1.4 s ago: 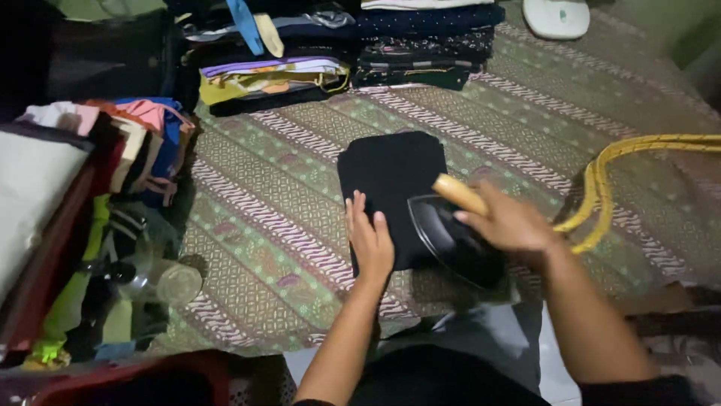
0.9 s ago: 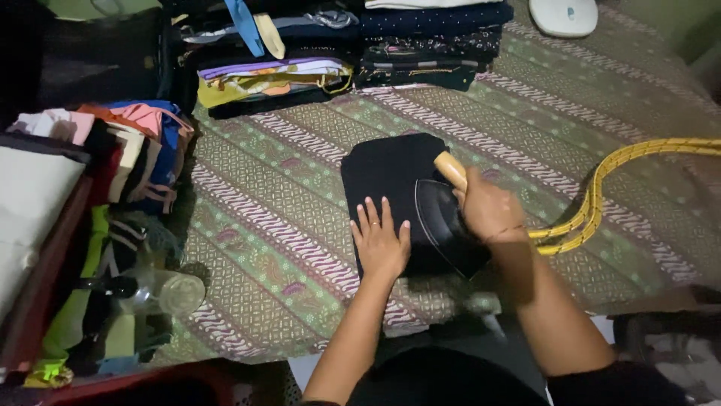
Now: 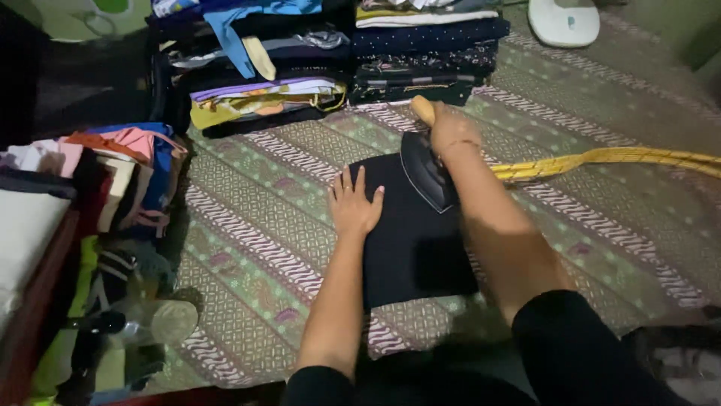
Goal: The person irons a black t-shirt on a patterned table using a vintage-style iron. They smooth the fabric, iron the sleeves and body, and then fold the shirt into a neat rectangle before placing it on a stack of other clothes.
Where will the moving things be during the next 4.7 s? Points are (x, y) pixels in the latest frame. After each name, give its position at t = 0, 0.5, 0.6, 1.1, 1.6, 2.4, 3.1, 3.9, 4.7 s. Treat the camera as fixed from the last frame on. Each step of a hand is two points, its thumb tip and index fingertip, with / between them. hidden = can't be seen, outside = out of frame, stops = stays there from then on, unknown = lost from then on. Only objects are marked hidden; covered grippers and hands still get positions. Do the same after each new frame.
black iron with wooden handle: (428, 164) (389, 183) (381, 173) (419, 263) (468, 316) (522, 147) (554, 175) stops
folded black t-shirt: (410, 231) (410, 231) (410, 231) (410, 231) (410, 231) (410, 231) (423, 213) (406, 240) (422, 242)
left hand: (383, 191)/(361, 171) (342, 185)/(319, 166) (334, 182)/(313, 164) (326, 176)/(318, 168) (368, 202)/(362, 180) (410, 238)/(394, 213) (452, 249)/(446, 228) (317, 215)/(351, 216) (396, 283)/(391, 243)
right hand: (437, 119)/(436, 113) (385, 157)/(372, 147) (373, 139)/(364, 133) (414, 236)/(404, 233) (450, 295)/(444, 290) (537, 106)/(536, 97) (495, 289)/(485, 269) (485, 226)/(467, 215) (455, 221)/(411, 250)

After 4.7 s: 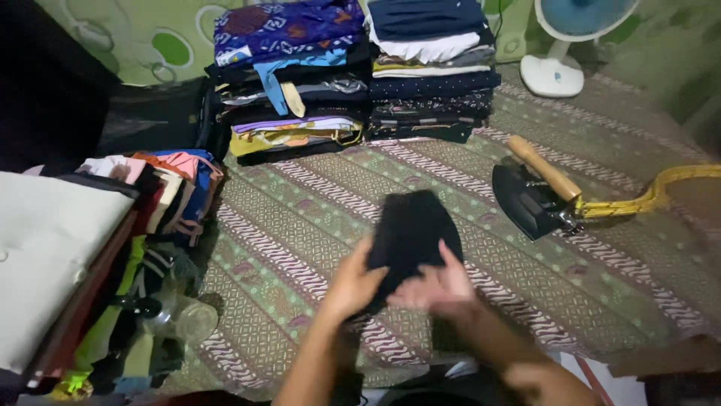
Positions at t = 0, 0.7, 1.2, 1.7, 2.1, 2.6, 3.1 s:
folded black t-shirt: (413, 246) (427, 249) (433, 274) (431, 269) (446, 273) (400, 252) outside
left hand: (387, 275)/(384, 241) (423, 314)/(435, 290) (396, 270)/(378, 253) (399, 235)/(390, 229) (402, 257)/(395, 228) (356, 257)/(358, 245) outside
right hand: (440, 227)/(407, 257) (480, 265)/(483, 247) (473, 262)/(476, 242) (465, 236)/(493, 212) (477, 279)/(497, 267) unknown

